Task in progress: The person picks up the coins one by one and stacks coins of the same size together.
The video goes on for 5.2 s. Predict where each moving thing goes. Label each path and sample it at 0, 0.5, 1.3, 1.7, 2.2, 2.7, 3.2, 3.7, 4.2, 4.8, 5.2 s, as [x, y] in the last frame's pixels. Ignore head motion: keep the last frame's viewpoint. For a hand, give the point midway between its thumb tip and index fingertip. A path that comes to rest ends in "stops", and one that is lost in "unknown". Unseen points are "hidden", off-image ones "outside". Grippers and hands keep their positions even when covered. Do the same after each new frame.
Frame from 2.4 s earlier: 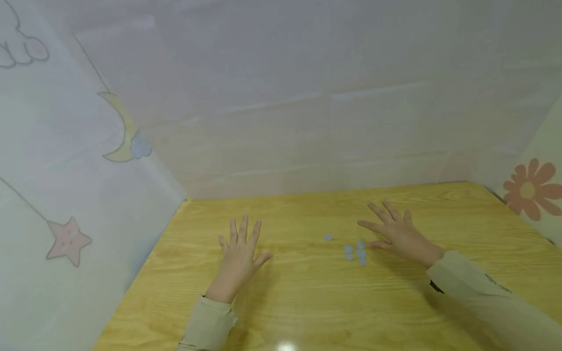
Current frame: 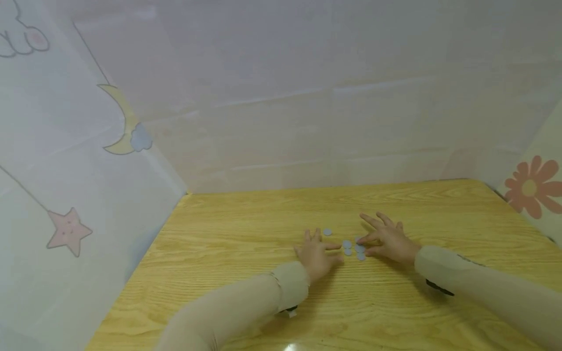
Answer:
large silver coin: [360, 250] [360, 250] [360, 250] [360, 250] [361, 249] [362, 248] [360, 246] [360, 244] [361, 243] [351, 247] [340, 251]
left hand: [349, 254] [359, 252] [363, 250] [364, 251] [365, 251] [365, 251] [367, 248] [367, 248] [367, 246] [358, 249] [347, 253]
right hand: [368, 251] [367, 251] [366, 251] [365, 250] [366, 251] [369, 253] [369, 252] [367, 251] [369, 248] [360, 252] [349, 256]

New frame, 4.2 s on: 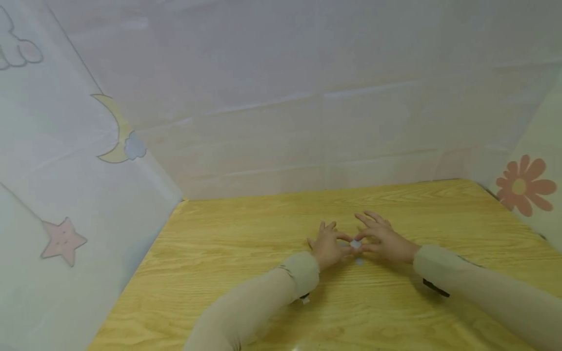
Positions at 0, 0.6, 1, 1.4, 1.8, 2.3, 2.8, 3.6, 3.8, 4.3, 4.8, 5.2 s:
large silver coin: [356, 245] [345, 249] [335, 253] [327, 257] [317, 262] [305, 264] [299, 265] [285, 275] [281, 273] [277, 274] [273, 279] [270, 283]
left hand: [362, 248] [353, 251] [342, 255] [334, 260] [322, 264] [310, 266] [304, 269] [291, 278] [287, 277] [282, 279] [278, 285] [277, 287]
right hand: [364, 250] [354, 254] [344, 258] [335, 261] [325, 267] [314, 268] [308, 270] [295, 279] [292, 278] [287, 278] [283, 284] [279, 286]

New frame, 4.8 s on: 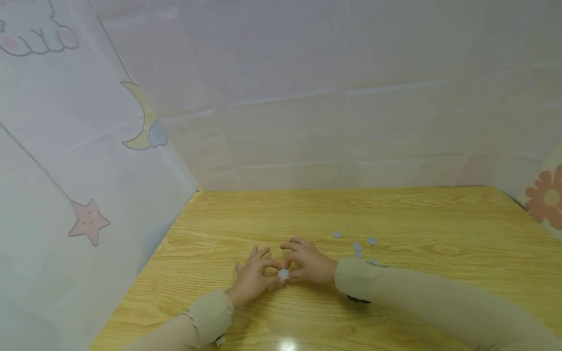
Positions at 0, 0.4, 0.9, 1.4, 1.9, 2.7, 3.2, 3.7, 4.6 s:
right hand: [294, 279] [290, 281] [293, 280] [305, 282] [320, 275] [336, 262] [347, 256] [356, 250] [363, 247]

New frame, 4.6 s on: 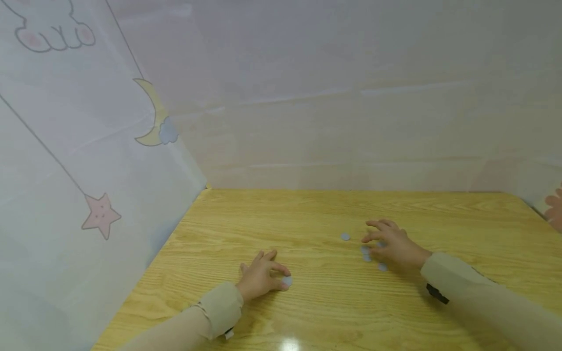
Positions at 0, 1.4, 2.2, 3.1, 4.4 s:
large silver coin: [366, 251] [365, 250] [362, 245] [356, 249] [338, 255]
right hand: [371, 250] [371, 255] [369, 249] [364, 253] [344, 259]

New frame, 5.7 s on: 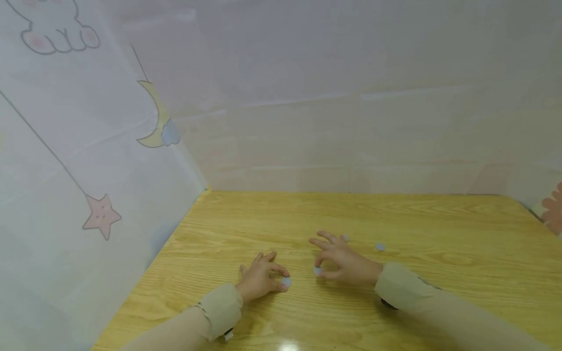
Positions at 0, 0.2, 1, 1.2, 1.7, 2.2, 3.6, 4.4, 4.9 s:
large silver coin: [318, 271] [315, 276] [305, 284] [304, 284] [299, 282] [293, 281] [288, 281] stops
right hand: [324, 277] [321, 281] [311, 289] [310, 289] [305, 288] [300, 286] stops

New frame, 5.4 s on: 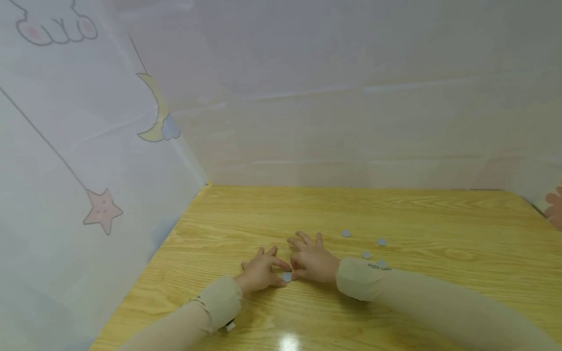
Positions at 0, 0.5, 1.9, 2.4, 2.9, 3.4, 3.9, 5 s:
right hand: [299, 278] [312, 262] [358, 247] [362, 245] [358, 243] [353, 240] [353, 237] [349, 237]

